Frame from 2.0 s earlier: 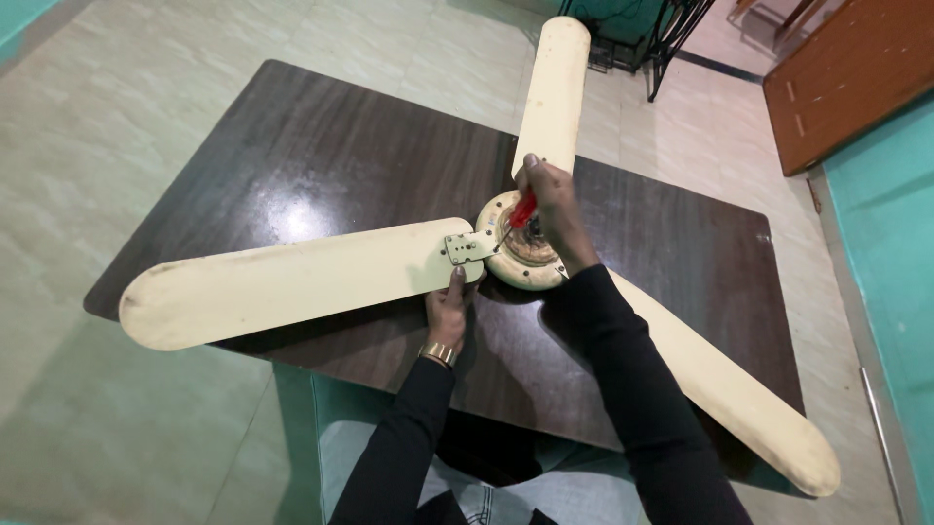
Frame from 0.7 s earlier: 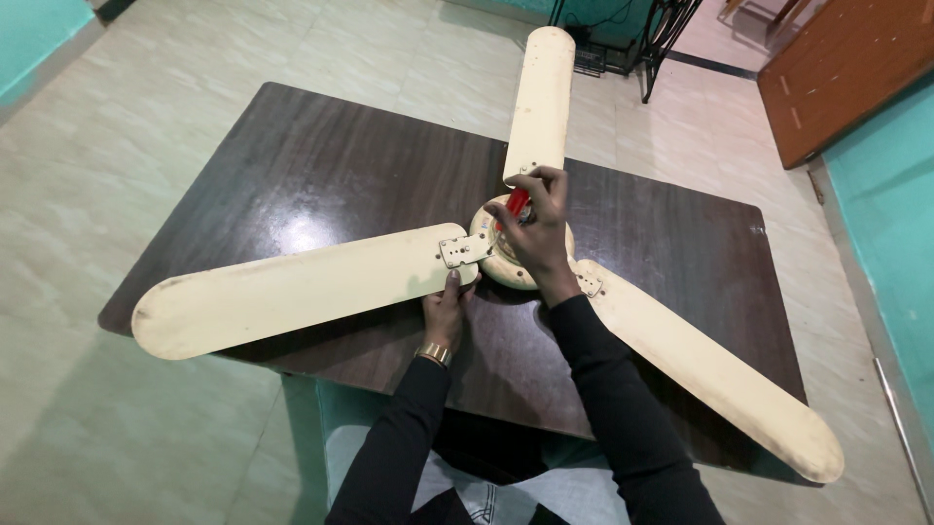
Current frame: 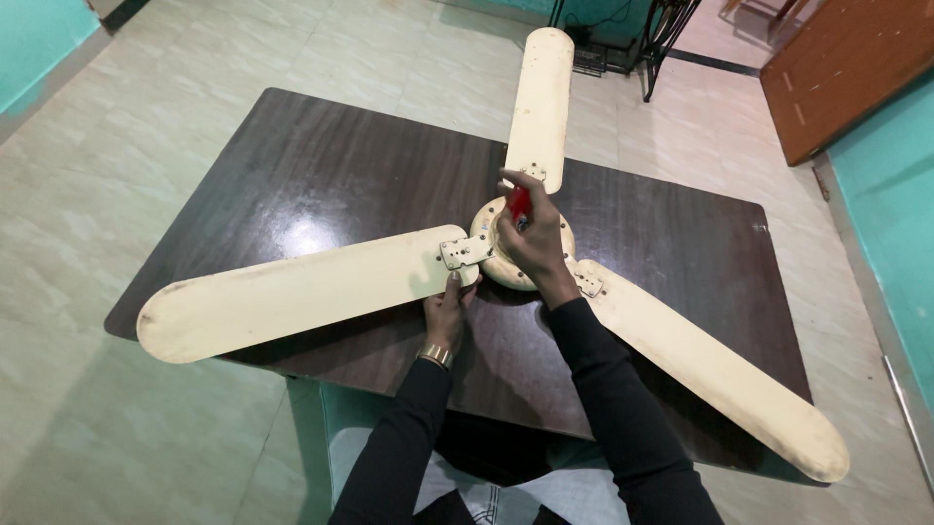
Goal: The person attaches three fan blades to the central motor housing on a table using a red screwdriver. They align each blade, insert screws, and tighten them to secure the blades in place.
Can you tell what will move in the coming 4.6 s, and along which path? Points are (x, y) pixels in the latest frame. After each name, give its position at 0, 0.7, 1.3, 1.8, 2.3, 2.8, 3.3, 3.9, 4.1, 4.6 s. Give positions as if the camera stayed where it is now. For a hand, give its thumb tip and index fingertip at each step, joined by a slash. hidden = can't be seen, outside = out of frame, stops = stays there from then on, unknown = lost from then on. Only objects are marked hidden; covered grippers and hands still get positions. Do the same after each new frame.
left hand: (454, 274)/(465, 266) (466, 287)/(474, 287) (497, 246)/(499, 222) (507, 241)/(500, 230) (509, 240)/(504, 232) (491, 262)/(483, 255) (452, 294)/(451, 301) (435, 293)/(447, 303) stops
right hand: (500, 211)/(508, 166) (499, 207)/(512, 174) (507, 204)/(506, 168) (498, 217)/(519, 164) (504, 213)/(517, 169) (505, 209)/(519, 180) (502, 216)/(515, 192) (502, 211)/(518, 183) (506, 203)/(511, 173) (506, 205)/(509, 180)

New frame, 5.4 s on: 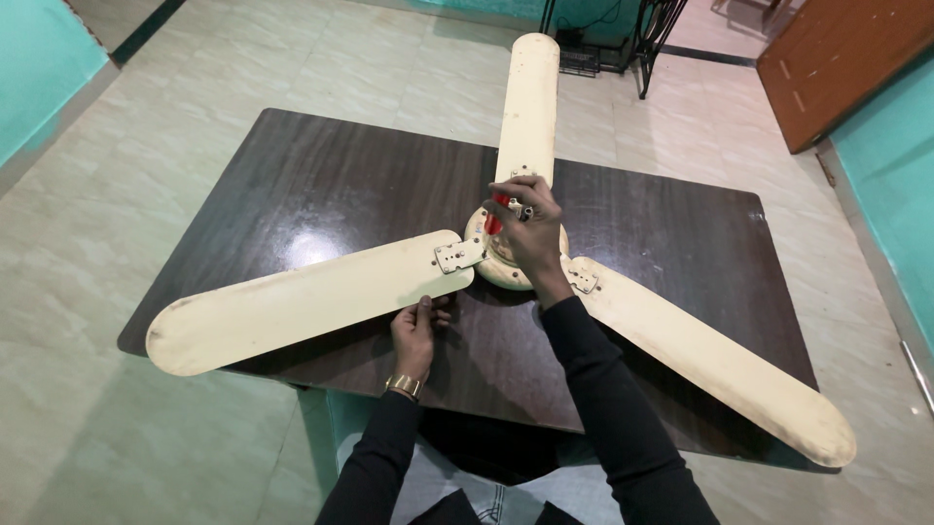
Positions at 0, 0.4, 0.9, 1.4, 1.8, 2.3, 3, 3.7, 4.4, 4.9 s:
red-handled screwdriver: (496, 217) (499, 216) (502, 213) (496, 211) (498, 212) (505, 213) (494, 214) (495, 217) (501, 227) (559, 353)
left hand: (425, 297)/(443, 301) (426, 297)/(443, 301) (425, 297)/(442, 300) (426, 298)/(442, 300) (456, 318)/(457, 309) (451, 327)/(457, 309) (455, 326)/(459, 314) (456, 325)/(458, 313) (474, 276)/(476, 257) (484, 264)/(487, 251)
right hand: (488, 206)/(492, 185) (484, 208)/(498, 192) (482, 210)/(504, 191) (482, 207)/(490, 185) (485, 204)/(492, 178) (499, 204)/(506, 179) (486, 201)/(493, 171) (483, 208)/(493, 187) (507, 226)/(504, 192) (571, 357)/(590, 346)

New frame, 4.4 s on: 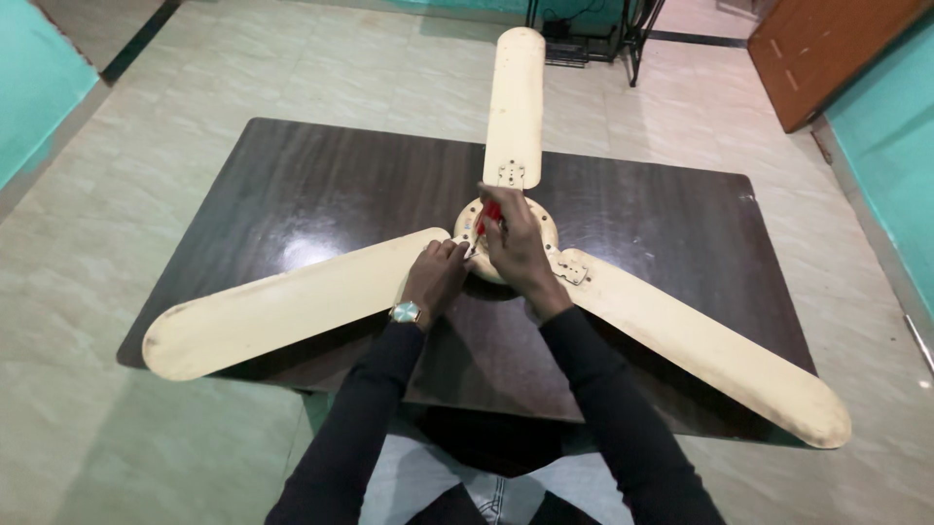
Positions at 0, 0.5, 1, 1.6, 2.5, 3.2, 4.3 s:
red-handled screwdriver: (486, 220) (552, 342) (539, 347) (538, 346) (539, 346) (554, 339) (487, 195)
small metal screw: (470, 255) hidden hidden hidden (488, 314) stops
left hand: (466, 270)/(466, 252) (475, 258)/(477, 245) (480, 258)/(474, 247) (490, 257)/(477, 243) (469, 325)/(485, 310) (480, 258)/(457, 230) (482, 261)/(458, 230)
right hand: (492, 218)/(486, 185) (565, 345)/(582, 334) (555, 364)/(567, 351) (556, 365)/(564, 355) (556, 363)/(563, 344) (567, 342)/(585, 330) (481, 190)/(503, 165)

